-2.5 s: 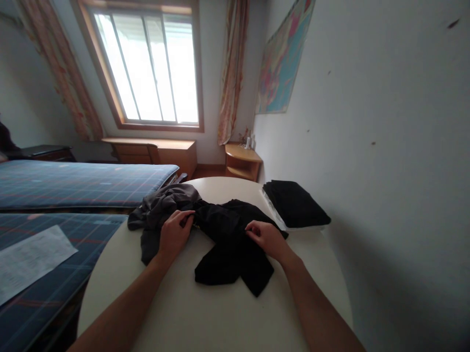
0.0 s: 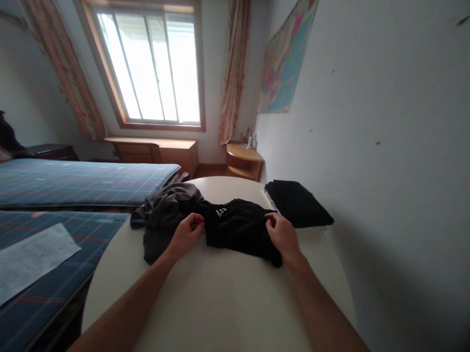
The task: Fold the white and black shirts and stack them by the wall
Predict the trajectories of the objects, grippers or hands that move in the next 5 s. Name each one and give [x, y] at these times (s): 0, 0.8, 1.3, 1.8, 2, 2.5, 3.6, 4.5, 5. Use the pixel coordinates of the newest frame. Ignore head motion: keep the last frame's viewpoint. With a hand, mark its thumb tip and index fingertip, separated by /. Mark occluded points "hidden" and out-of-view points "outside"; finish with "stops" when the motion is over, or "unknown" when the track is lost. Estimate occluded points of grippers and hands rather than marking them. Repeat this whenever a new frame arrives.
black T-shirt with LIFE print: [236, 228] [236, 220] [239, 221] [242, 221] [242, 220] [245, 223] [241, 231] [240, 232] [242, 228]
left hand: [206, 223]/[204, 221] [200, 214]/[192, 217] [211, 230]/[216, 216] [210, 234]/[213, 216] [210, 235]/[213, 216] [211, 233]/[214, 217] [224, 258]/[233, 251] [223, 252]/[230, 248] [231, 252]/[236, 248]
right hand: [268, 220]/[265, 217] [249, 226]/[249, 227] [259, 223]/[256, 221] [251, 244]/[247, 240] [260, 221]/[257, 219] [270, 212]/[263, 209] [236, 288]/[238, 272] [244, 270]/[243, 267] [239, 252]/[237, 250]

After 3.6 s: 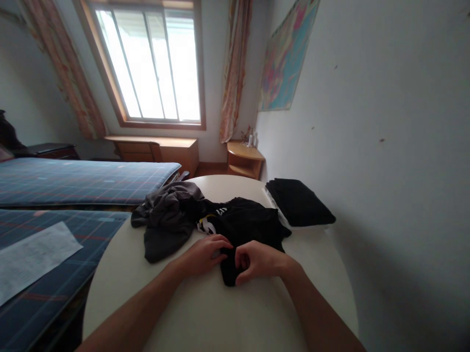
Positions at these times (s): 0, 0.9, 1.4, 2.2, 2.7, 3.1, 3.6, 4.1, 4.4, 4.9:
black T-shirt with LIFE print: [242, 230] [241, 231] [243, 226] [244, 225] [239, 227] [239, 225] [238, 225] [238, 224] [238, 224] [236, 217]
left hand: [225, 256]/[234, 249] [224, 251]/[230, 246] [232, 251]/[237, 247] [230, 248]/[234, 246] [206, 219]/[206, 218] [192, 210]/[190, 209] [186, 209]/[186, 207] [189, 209]/[187, 208] [189, 209]/[188, 208] [170, 201]/[168, 200]
right hand: [237, 286]/[239, 271] [245, 269]/[244, 266] [240, 250]/[238, 249] [235, 248]/[238, 249] [267, 223]/[274, 234] [274, 247]/[270, 244] [278, 241]/[271, 236] [265, 249]/[258, 241] [265, 235]/[263, 234] [297, 204]/[299, 203]

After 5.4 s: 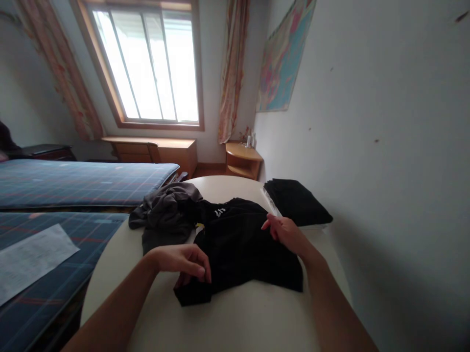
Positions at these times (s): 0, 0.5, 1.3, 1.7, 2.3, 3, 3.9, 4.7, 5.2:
black T-shirt with LIFE print: [239, 246] [229, 258] [227, 271] [223, 273] [229, 274] [226, 263] [234, 268] [232, 286] [233, 288]
left hand: [205, 275]/[208, 281] [213, 241]/[215, 231] [210, 243]/[214, 232] [208, 234]/[207, 228] [199, 229]/[212, 224] [220, 228]/[221, 210] [226, 268]/[226, 267] [215, 235]/[217, 224] [214, 237]/[216, 233]
right hand: [267, 214]/[263, 231] [254, 279]/[250, 272] [243, 257]/[239, 255] [232, 287]/[232, 286] [261, 229]/[262, 230] [241, 221]/[246, 210] [256, 265]/[264, 271] [260, 225]/[258, 222] [267, 240]/[263, 227]

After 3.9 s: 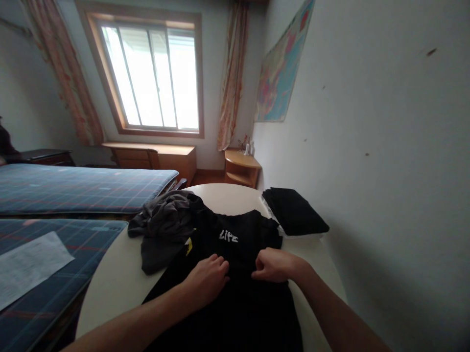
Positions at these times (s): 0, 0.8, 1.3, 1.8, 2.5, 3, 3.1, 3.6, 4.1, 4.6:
black T-shirt with LIFE print: [234, 279] [231, 297] [232, 300] [233, 284] [224, 252] [236, 260] [237, 262] [226, 277] stops
left hand: [225, 279]/[225, 277] [214, 244]/[216, 233] [214, 247]/[216, 242] [201, 208]/[204, 208] [218, 208]/[217, 190] [234, 251]/[234, 231] [234, 262]/[235, 238] [184, 248]/[185, 246] [174, 253]/[171, 253] [177, 260]/[176, 261]
right hand: [255, 276]/[263, 282] [259, 234]/[257, 231] [266, 249]/[261, 237] [269, 217]/[268, 217] [243, 206]/[244, 191] [249, 227]/[252, 216] [256, 231]/[258, 221] [283, 264]/[286, 269] [298, 273]/[301, 275] [304, 281]/[307, 291]

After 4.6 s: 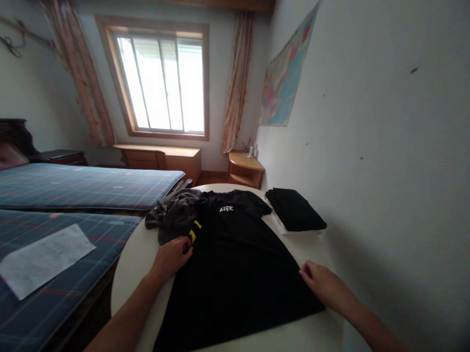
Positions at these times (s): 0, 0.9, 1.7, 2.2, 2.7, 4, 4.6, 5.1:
black T-shirt with LIFE print: [234, 266] [235, 255] [235, 258] [235, 254] [236, 257] [237, 254] stops
left hand: [190, 248]/[189, 248] [178, 237]/[181, 233] [183, 238]/[182, 236] [183, 238]/[184, 235] [191, 231]/[190, 233] [201, 191]/[197, 190] [216, 205]/[209, 202] [207, 201]/[208, 195]
right hand: [302, 269]/[304, 278] [320, 276]/[309, 266] [322, 296]/[310, 298] [227, 319]/[222, 306] [197, 322]/[198, 305] [192, 334]/[188, 312] stops

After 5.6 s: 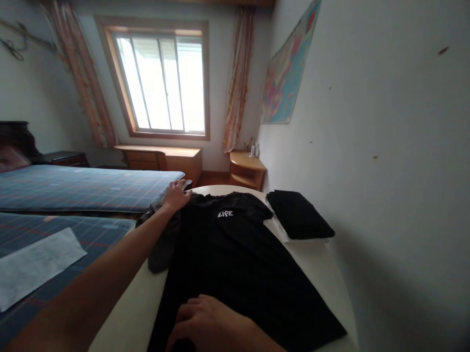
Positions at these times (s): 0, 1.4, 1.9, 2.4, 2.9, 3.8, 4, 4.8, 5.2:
left hand: [190, 191]/[186, 184] [209, 288]/[212, 278] [212, 286]/[218, 271] [210, 268]/[214, 266] [220, 272]/[222, 268] [216, 265]/[218, 259] [213, 263]/[215, 259] [197, 251]/[203, 249] [186, 244]/[179, 268]
right hand: outside [230, 290]/[225, 289] [234, 277]/[231, 277] [231, 275]/[220, 271] [228, 269]/[228, 275] [226, 257]/[228, 263] [226, 258]/[229, 257] [231, 259]/[238, 267] outside/[198, 337]

